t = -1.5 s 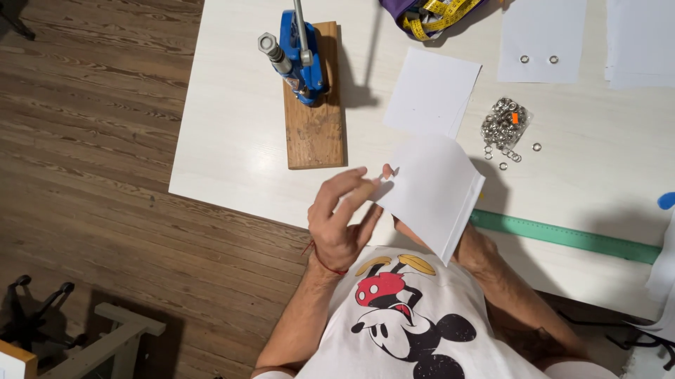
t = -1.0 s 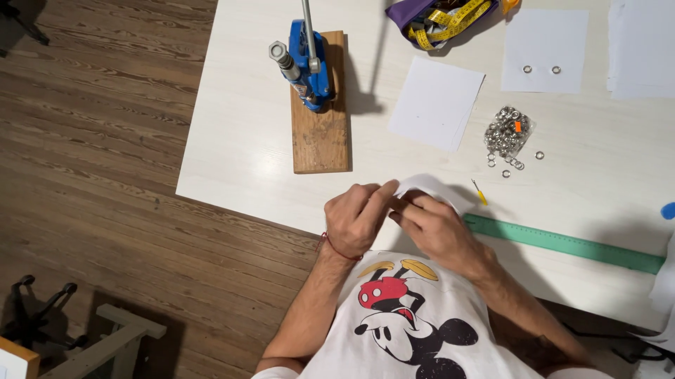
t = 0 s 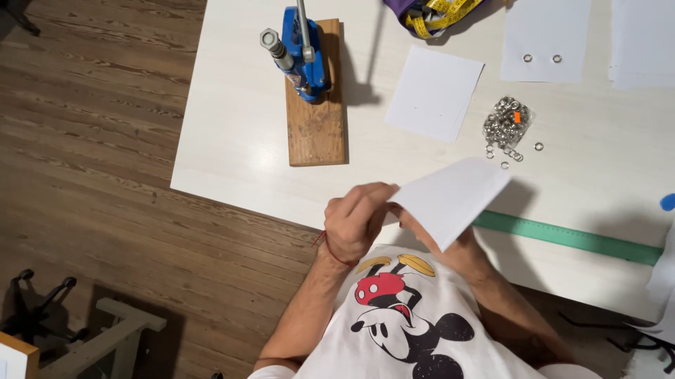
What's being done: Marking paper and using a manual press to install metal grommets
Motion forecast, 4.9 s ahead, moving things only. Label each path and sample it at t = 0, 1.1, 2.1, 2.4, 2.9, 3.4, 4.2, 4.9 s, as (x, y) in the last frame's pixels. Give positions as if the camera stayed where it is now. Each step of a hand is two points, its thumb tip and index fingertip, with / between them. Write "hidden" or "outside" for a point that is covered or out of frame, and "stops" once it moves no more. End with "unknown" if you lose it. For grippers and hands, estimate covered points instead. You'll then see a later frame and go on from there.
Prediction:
white paper sheet with two punched holes: (451, 198) (373, 175) (356, 186) (366, 147) (439, 209) (436, 211) (442, 219) (403, 141)
left hand: (388, 195)/(393, 190) (373, 173)/(377, 170) (382, 186)/(377, 192) (369, 188)/(374, 195) (382, 193)/(389, 187) (400, 202)/(409, 201) (400, 197)/(407, 199) (388, 175)/(382, 188)
right hand: (403, 215)/(400, 215) (401, 192)/(401, 197) (404, 186)/(389, 189) (387, 204)/(375, 190) (382, 234)/(380, 223) (409, 214)/(407, 207) (389, 205)/(385, 202) (393, 197)/(387, 194)

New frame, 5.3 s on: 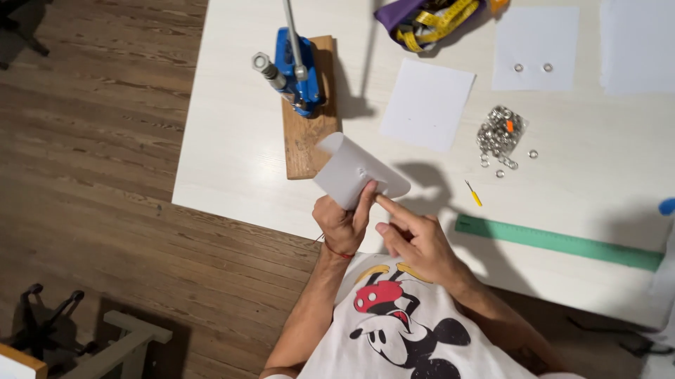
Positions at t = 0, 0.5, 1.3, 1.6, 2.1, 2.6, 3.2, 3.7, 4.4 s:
white paper sheet with two punched holes: (356, 174) (366, 174) (381, 187) (381, 184) (387, 185) (387, 177) (382, 171) (404, 209) (394, 238)
silver metal grommet: (533, 154) (533, 154) (533, 154) (529, 151) (407, 190) (368, 194) (372, 205) (380, 225) (359, 277)
left hand: (370, 185)/(361, 204) (350, 183)/(364, 191) (360, 208)/(349, 196) (361, 203)/(352, 192) (365, 203)/(358, 198) (365, 202)/(362, 199) (370, 209)/(365, 201) (408, 271)/(405, 260) (374, 308)/(385, 295)
right hand: (382, 228)/(372, 202) (423, 205)/(418, 208) (515, 175)/(531, 168) (525, 157)/(530, 149) (415, 194)/(412, 187) (377, 203)/(376, 199) (377, 198)/(394, 159) (391, 243)/(402, 238) (417, 262)/(415, 268)

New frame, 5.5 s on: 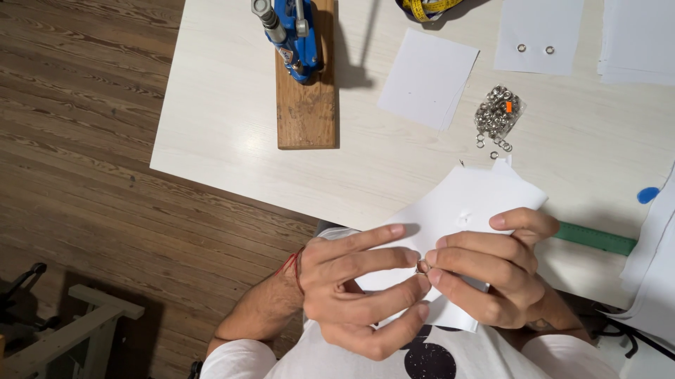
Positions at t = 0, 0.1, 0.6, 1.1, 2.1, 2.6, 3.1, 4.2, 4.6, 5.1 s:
white paper sheet with two punched holes: (459, 226) (461, 224) (454, 214) (406, 199) (342, 152) (318, 143) (305, 99) (313, 103) (317, 100) (316, 92)
silver metal grommet: (423, 266) (423, 267) (417, 264) (397, 236) (337, 156) (313, 132) (302, 75) hidden hidden hidden
left hand: (413, 300)/(421, 311) (420, 302)/(424, 311) (412, 300)/(420, 311) (371, 275)/(381, 285) (332, 165)/(306, 124) (312, 134)/(292, 110) (296, 76)/(275, 58) (303, 70)/(300, 63) (304, 69)/(298, 68) (301, 67)/(297, 69)
right hand: (449, 267)/(436, 278) (443, 265)/(437, 278) (430, 261)/(431, 274) (459, 131)/(420, 96) (341, 162)/(340, 155) (313, 133)/(318, 132) (305, 72)/(307, 72) (299, 64)/(314, 52) (310, 66)/(332, 46) (499, 157)/(512, 149)

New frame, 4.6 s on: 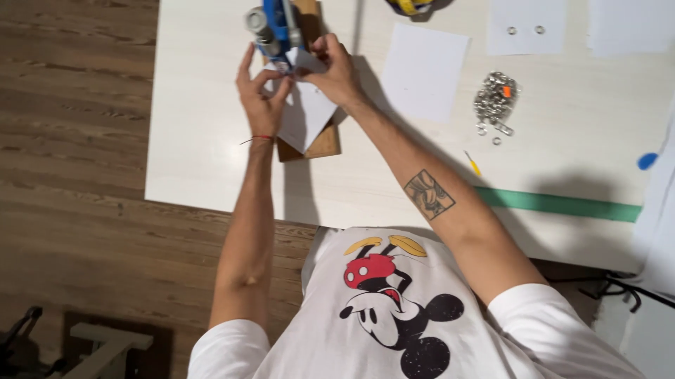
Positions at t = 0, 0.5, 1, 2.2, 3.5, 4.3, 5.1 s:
thin metal washer ring: (496, 141) (496, 141) (494, 139) (483, 135) hidden hidden hidden
right hand: (294, 74)/(314, 51) (494, 142)/(505, 132) (488, 143)/(501, 139) (480, 134)/(489, 132) (283, 78)/(284, 66) stops

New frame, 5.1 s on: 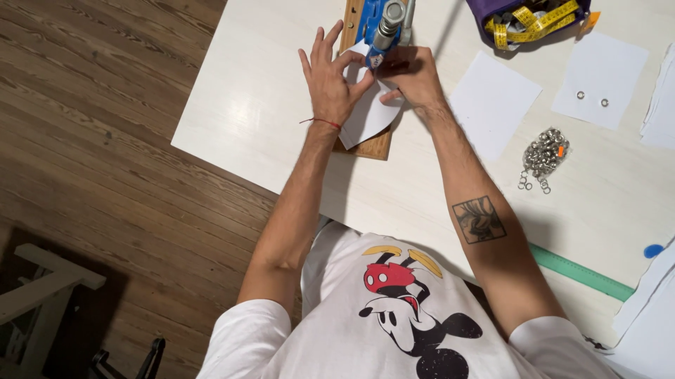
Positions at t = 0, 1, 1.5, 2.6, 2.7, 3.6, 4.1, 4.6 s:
white paper sheet with two punched holes: (367, 103) (374, 99) (370, 89) (370, 89) (370, 89) (405, 127) (481, 152) (511, 176)
silver metal grommet: hidden hidden hidden hidden hidden (400, 117) (475, 146) (503, 168)
metal press lever with blue handle: (409, 14) (421, 20) (433, 27) (409, 71) (441, 2) outside stops
left hand: (373, 69)/(364, 64) (375, 75)/(364, 60) (359, 19)/outside outside outside (398, 122)/(398, 114) (468, 154)/(462, 130) (512, 177)/(502, 153)

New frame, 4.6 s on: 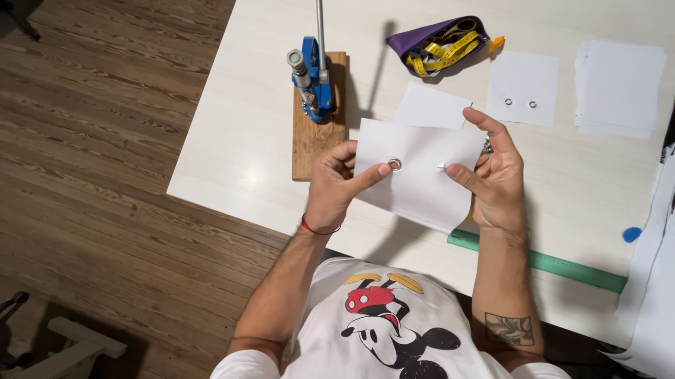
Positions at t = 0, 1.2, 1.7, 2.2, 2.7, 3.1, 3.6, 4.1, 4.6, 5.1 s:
white paper sheet with two punched holes: (417, 174) (415, 221) (410, 218) (416, 221) (414, 223) (413, 224) (425, 231) (424, 232) (430, 226) (425, 219)
silver metal grommet: (394, 164) hidden hidden hidden hidden (396, 227) stops
silver metal grommet: hidden hidden hidden hidden (499, 184) (457, 191) (427, 229) (428, 224) (436, 218) (431, 215)
left hand: (392, 167)/(381, 151) (406, 226)/(403, 224) (410, 221)/(407, 221) (411, 220)/(407, 219) (410, 222)/(406, 222) (422, 221)/(416, 218) (426, 222)/(421, 217) (425, 221)/(422, 212) (429, 215)/(428, 207) (427, 208)/(429, 190)
right hand: (450, 169)/(474, 118) (487, 190)/(488, 184) (486, 175)/(497, 168) (491, 178)/(498, 176) (489, 180)/(495, 176) (459, 198)/(463, 192) (431, 231)/(434, 222) (451, 214)/(439, 217) (438, 218)/(441, 213) (438, 211)/(440, 214)

